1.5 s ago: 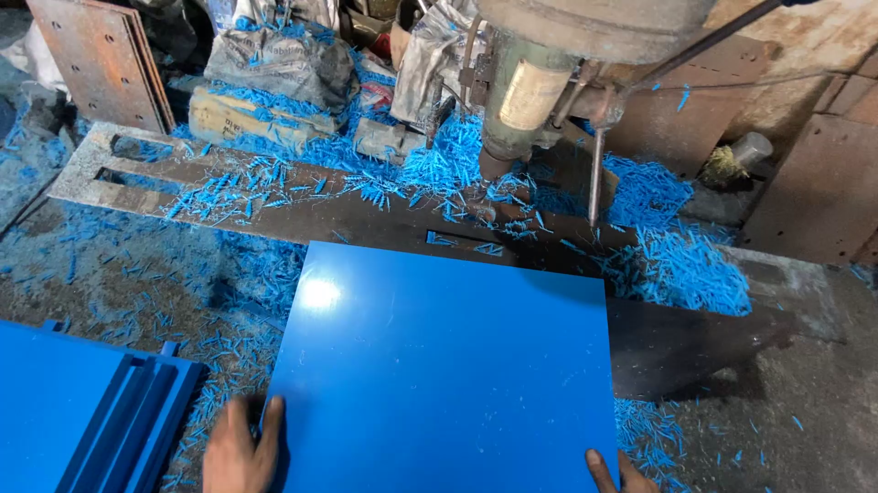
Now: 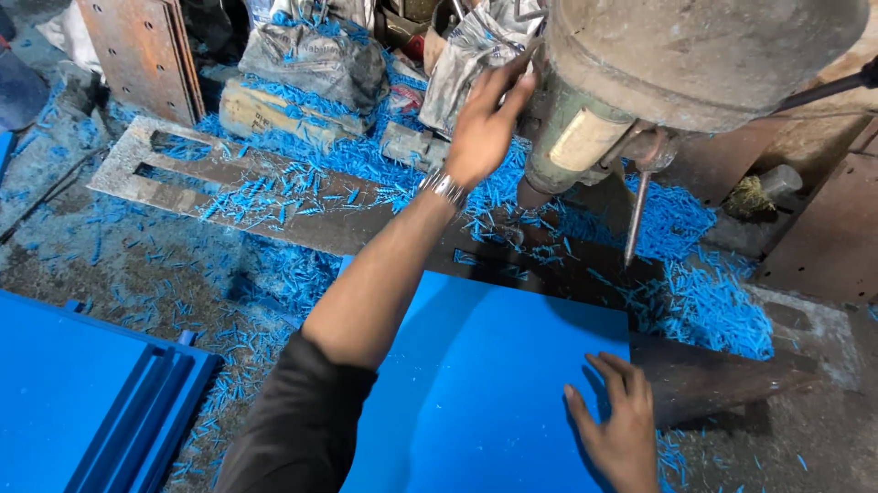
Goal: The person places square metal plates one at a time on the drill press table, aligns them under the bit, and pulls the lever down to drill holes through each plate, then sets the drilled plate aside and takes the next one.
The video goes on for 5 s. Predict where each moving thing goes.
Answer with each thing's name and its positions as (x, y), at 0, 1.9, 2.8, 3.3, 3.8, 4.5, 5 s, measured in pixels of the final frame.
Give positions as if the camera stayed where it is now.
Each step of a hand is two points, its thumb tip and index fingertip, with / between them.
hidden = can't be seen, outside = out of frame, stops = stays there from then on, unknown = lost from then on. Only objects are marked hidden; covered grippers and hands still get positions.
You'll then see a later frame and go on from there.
blue plastic plate: (487, 397) (421, 379) (434, 444) (434, 444) (434, 444) hidden hidden
dark brown metal plate with four holes: (707, 381) (642, 374) (716, 425) outside (549, 379) (446, 410) (446, 414)
left hand: (527, 81)/(528, 57) (264, 380)/(239, 382) (311, 390)/(313, 364) (591, 431)/(586, 429) (290, 384)/(292, 383) (259, 376)/(258, 376) (266, 379)/(263, 375)
right hand: (567, 392)/(589, 360) (703, 331)/(692, 341) unknown

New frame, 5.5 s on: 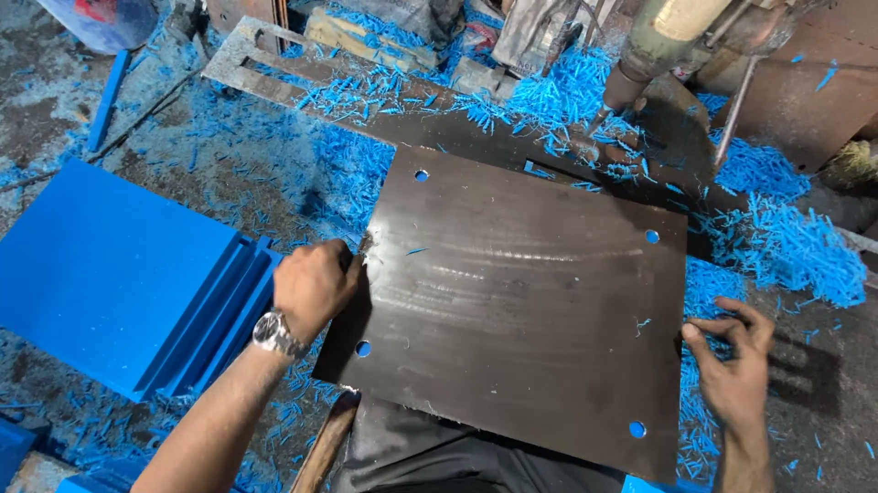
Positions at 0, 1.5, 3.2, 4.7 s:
dark brown metal plate with four holes: (510, 304) (432, 293) (454, 304) (471, 253)
left hand: (352, 259)/(337, 268) (302, 304)/(275, 305) (330, 312)/(316, 314) (355, 262)/(340, 279)
right hand: (687, 332)/(694, 334) (524, 214)/(539, 188) unknown

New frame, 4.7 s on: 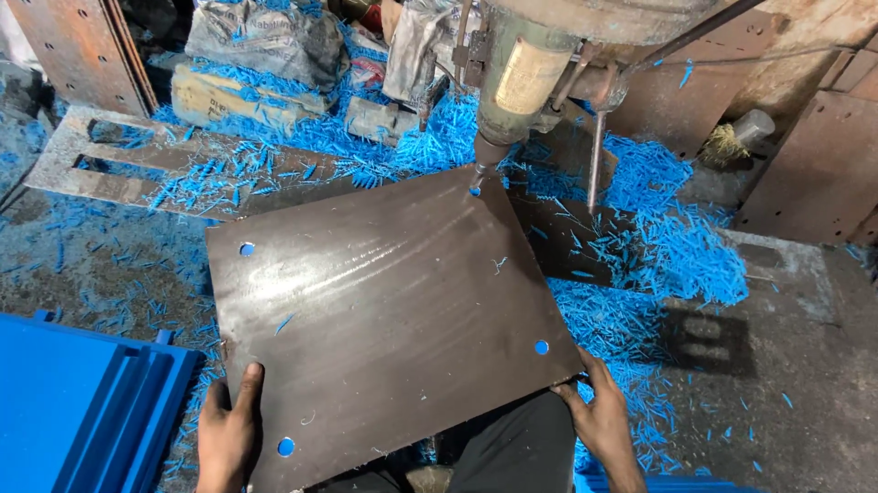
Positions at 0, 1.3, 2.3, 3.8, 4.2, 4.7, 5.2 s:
drill press lever with black knob: (700, 33) (703, 19) (657, 147) (617, 168) (615, 168) (610, 168) (607, 170)
left hand: (255, 370)/(246, 387) (454, 217)/(411, 164) stops
right hand: (555, 388)/(575, 350) outside (683, 177)/(697, 173) (615, 223)/(623, 217) (610, 226)/(618, 219) (604, 226)/(611, 220) (597, 227)/(607, 223)

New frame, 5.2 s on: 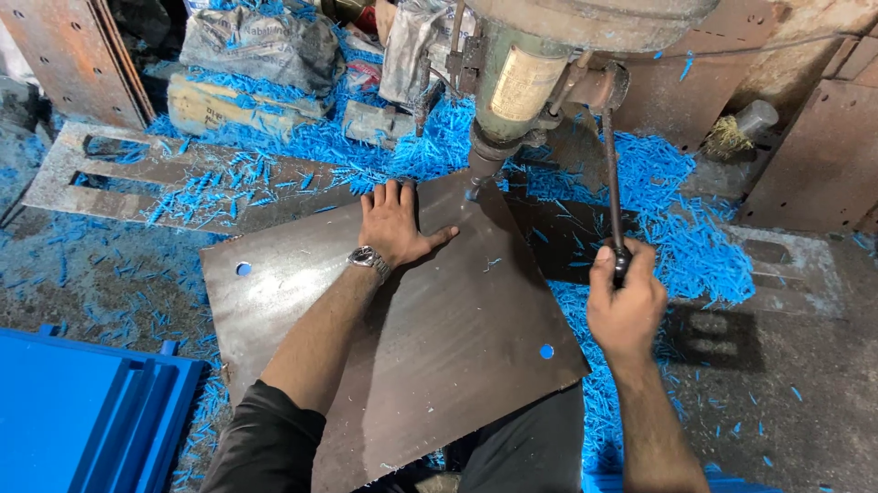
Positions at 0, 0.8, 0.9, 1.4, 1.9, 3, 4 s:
drill press lever with black knob: (613, 186) (604, 185) (603, 185) (598, 183) (594, 192) (589, 185) (583, 174)
right hand: (604, 249)/(614, 244) (591, 251)/(602, 249) (589, 251)/(598, 247) (584, 248)/(596, 243) (580, 249)/(590, 247) (567, 242)/(582, 241) (558, 224)/(574, 223)

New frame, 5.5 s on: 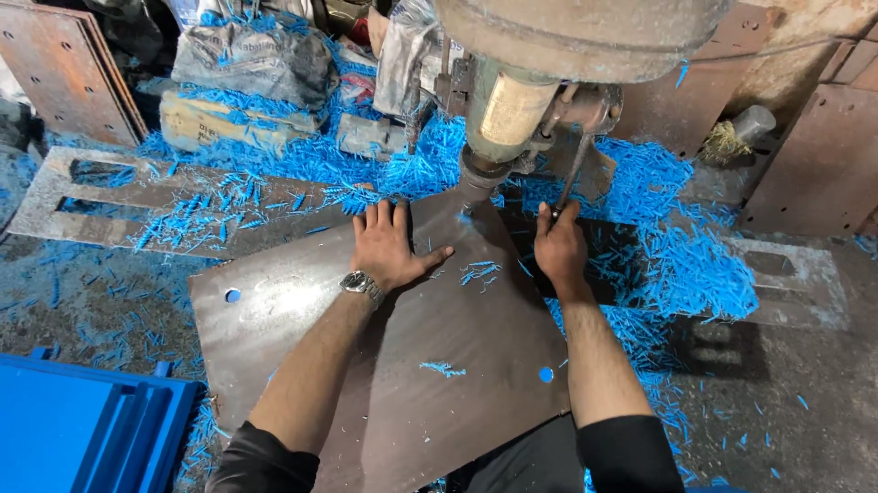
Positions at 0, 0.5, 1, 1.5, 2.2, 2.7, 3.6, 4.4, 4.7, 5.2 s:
dark brown metal plate with four holes: (390, 356) (389, 358) (389, 359) (389, 360) (389, 359) (390, 361) (394, 361) (391, 367) (395, 365) (386, 381)
drill press lever with black knob: (572, 175) (572, 167) (569, 160) (561, 151) (557, 146) (554, 145) hidden hidden (604, 210) (654, 71)
left hand: (450, 254)/(402, 202) (448, 255)/(403, 204) (447, 256)/(402, 206) (447, 257)/(401, 205) (445, 259)/(397, 209) (446, 261)/(399, 211) (448, 263)/(402, 212) (447, 264)/(399, 215) (450, 263)/(400, 214) (455, 283)/(409, 228)
right hand: (543, 210)/(561, 209) (542, 196)/(565, 196) (538, 180)/(564, 178) (540, 167)/(570, 164) (538, 163)/(572, 149) (536, 163)/(554, 147) (557, 130)/(538, 130) (563, 142)/(563, 142) (601, 301)/(610, 299) (624, 192)/(605, 203)

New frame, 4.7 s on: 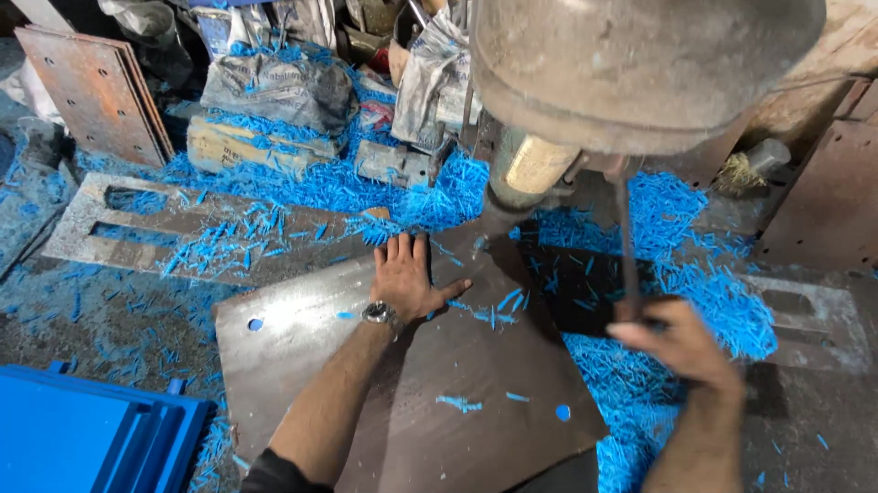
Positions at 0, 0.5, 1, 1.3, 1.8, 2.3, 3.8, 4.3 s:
dark brown metal plate with four holes: (407, 383) (397, 399) (411, 444) (418, 455) (418, 432) (382, 413) (412, 392) (412, 392)
drill press lever with black knob: (627, 246) (689, 127) stops
left hand: (468, 286)/(420, 234) (471, 306)/(429, 248) (467, 323)/(466, 294) outside outside outside/(190, 448) (284, 362)/(268, 334) (286, 373)/(267, 341)
right hand: (619, 335)/(627, 333) (650, 234)/(629, 241) (398, 457)/(401, 423) (600, 337)/(634, 331) (547, 313)/(570, 292) (553, 413)/(596, 402) outside outside

